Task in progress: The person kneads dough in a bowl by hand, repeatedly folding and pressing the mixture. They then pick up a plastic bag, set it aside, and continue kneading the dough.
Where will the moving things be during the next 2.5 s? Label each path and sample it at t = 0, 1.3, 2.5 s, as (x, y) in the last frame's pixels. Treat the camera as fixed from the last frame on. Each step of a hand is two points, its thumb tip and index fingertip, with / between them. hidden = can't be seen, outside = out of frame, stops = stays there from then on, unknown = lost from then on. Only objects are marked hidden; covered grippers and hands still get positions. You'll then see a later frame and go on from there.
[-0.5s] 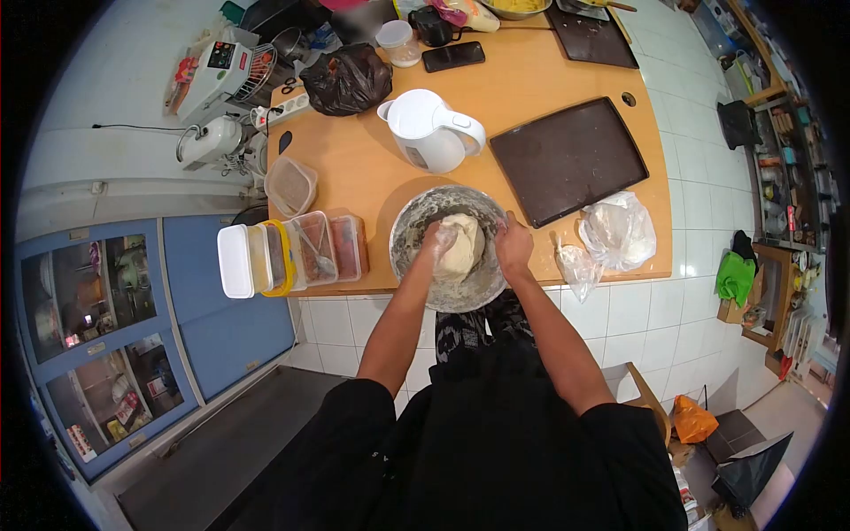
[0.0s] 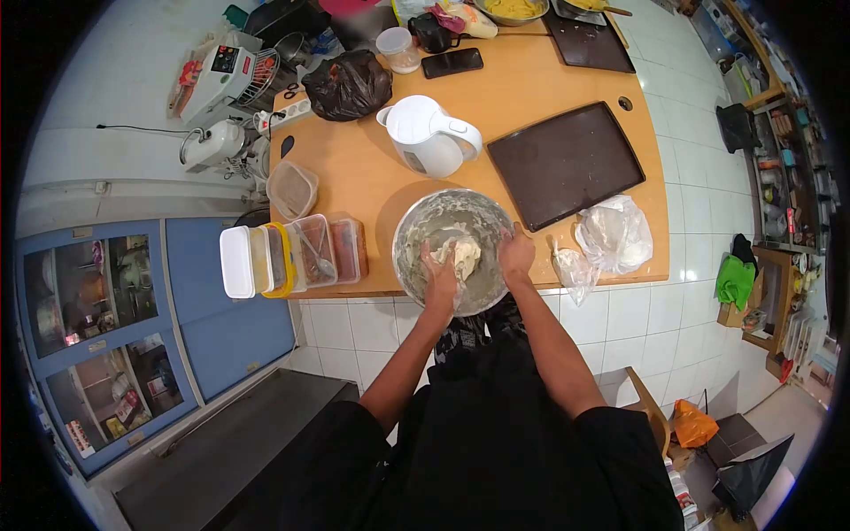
left hand: (449, 258)/(434, 237) (468, 298)/(472, 283) (471, 272)/(473, 264)
right hand: (505, 232)/(514, 226) (513, 253)/(515, 245) (510, 261)/(515, 255)

